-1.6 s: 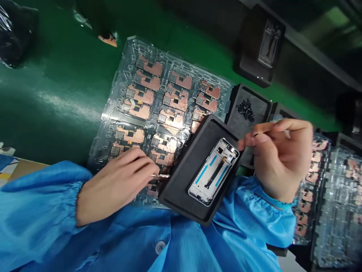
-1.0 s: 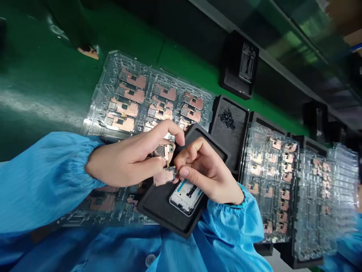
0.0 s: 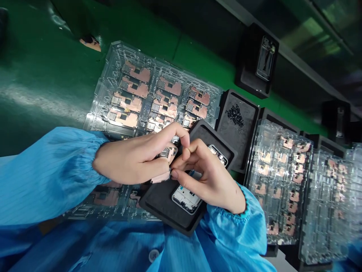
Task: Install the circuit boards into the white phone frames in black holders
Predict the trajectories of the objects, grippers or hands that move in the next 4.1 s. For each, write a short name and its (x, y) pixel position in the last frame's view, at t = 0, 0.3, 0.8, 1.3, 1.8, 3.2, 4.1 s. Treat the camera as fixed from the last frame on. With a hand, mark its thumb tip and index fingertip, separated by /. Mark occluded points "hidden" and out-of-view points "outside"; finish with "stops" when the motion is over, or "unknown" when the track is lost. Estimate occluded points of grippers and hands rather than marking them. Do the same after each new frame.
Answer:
copper-shielded circuit board: (164, 163) (165, 166) (166, 166) (166, 162) (183, 155) (176, 160) (175, 162)
left hand: (164, 160)/(185, 149) (165, 163)/(183, 148) (165, 164)/(182, 147) (165, 159)/(180, 144) (181, 159)/(172, 156) (174, 162)/(184, 155) (172, 165)/(182, 162)
right hand: (174, 175)/(185, 164) (182, 175)/(194, 167) (183, 176)/(191, 165) (180, 173)/(178, 169) (207, 150)/(204, 154) (188, 156)/(185, 157) (192, 156)/(185, 157)

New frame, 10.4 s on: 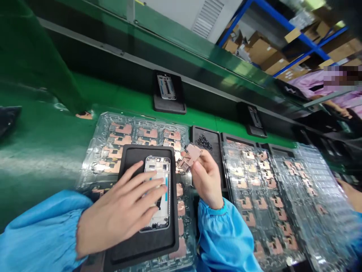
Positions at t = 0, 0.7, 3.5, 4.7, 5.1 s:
copper-shielded circuit board: (189, 157) (165, 165) (170, 79) stops
black foam holder: (169, 92) (169, 92) (196, 100) hidden (161, 205)
white phone frame: (166, 86) (166, 86) (193, 93) hidden (162, 187)
left hand: (156, 204)/(167, 191) (145, 217)/(166, 214) (190, 117)/(190, 110) unknown
right hand: (191, 161)/(189, 151) (160, 174)/(152, 165) unknown

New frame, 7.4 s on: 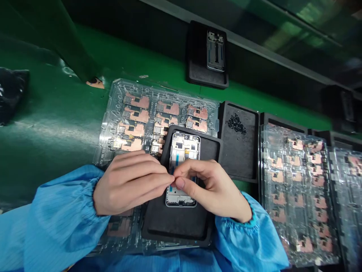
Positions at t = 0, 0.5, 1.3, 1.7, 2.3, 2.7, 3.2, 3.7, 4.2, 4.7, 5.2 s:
copper-shielded circuit board: hidden hidden (203, 114) (204, 112) (177, 168) (172, 172) (171, 179) (172, 185) (173, 192) (257, 140) (235, 135)
left hand: (169, 181)/(171, 180) (171, 176)/(173, 179) (149, 134)/(154, 134) (204, 109)/(198, 113) (176, 170)/(182, 160) (170, 172)/(182, 167) (166, 179)/(183, 174) (168, 185)/(180, 181) (168, 191)/(180, 186) (190, 158)/(190, 145) (188, 178)/(194, 160)
right hand: (174, 182)/(174, 183) (175, 180)/(174, 182) (226, 134)/(222, 139) (226, 135)/(223, 139) (193, 165)/(191, 168) (186, 165)/(184, 169) (184, 171)/(184, 173) (188, 174)/(184, 179) (188, 183)/(185, 189) (272, 145)/(248, 126) (229, 142)/(244, 126)

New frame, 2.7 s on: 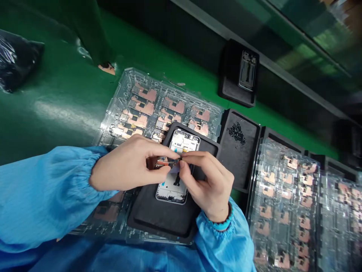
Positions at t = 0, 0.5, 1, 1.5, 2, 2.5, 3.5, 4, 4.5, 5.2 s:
copper-shielded circuit board: (169, 165) (166, 172) (167, 178) (167, 184) (257, 148) (236, 140) (189, 141) (188, 140) (189, 141) (192, 144)
left hand: (167, 166)/(179, 163) (162, 172)/(179, 170) (163, 178)/(175, 176) (162, 183)/(175, 180) (189, 156)/(190, 144) (183, 174)/(192, 159) (169, 189)/(190, 181) (166, 184)/(191, 180) (167, 188)/(191, 177) (175, 177)/(189, 150)
right hand: (184, 162)/(181, 164) (180, 167)/(180, 169) (184, 170)/(179, 174) (183, 177)/(179, 184) (270, 154)/(250, 134) (229, 146)/(246, 133) (185, 151)/(180, 139) (185, 149)/(181, 138) (188, 153)/(180, 138) (199, 159)/(191, 150)

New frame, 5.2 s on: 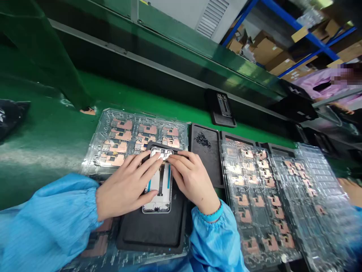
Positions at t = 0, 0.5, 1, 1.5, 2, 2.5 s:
black foam holder: (154, 199) (154, 199) (154, 199) (164, 203) (148, 113) (148, 89)
white phone frame: (158, 181) (158, 181) (158, 181) (165, 183) (151, 99) (146, 84)
copper-shielded circuit board: (162, 155) (162, 155) (164, 157) (172, 156) (158, 82) (145, 74)
left hand: (156, 187)/(163, 161) (158, 175)/(166, 155) (152, 168)/(140, 169) (167, 174)/(155, 163) (148, 94)/(146, 96) (144, 75)/(138, 74)
right hand: (172, 166)/(165, 160) (173, 173)/(169, 173) (171, 173)/(166, 171) (178, 173)/(174, 171) (216, 157)/(214, 158) (205, 153)/(207, 157)

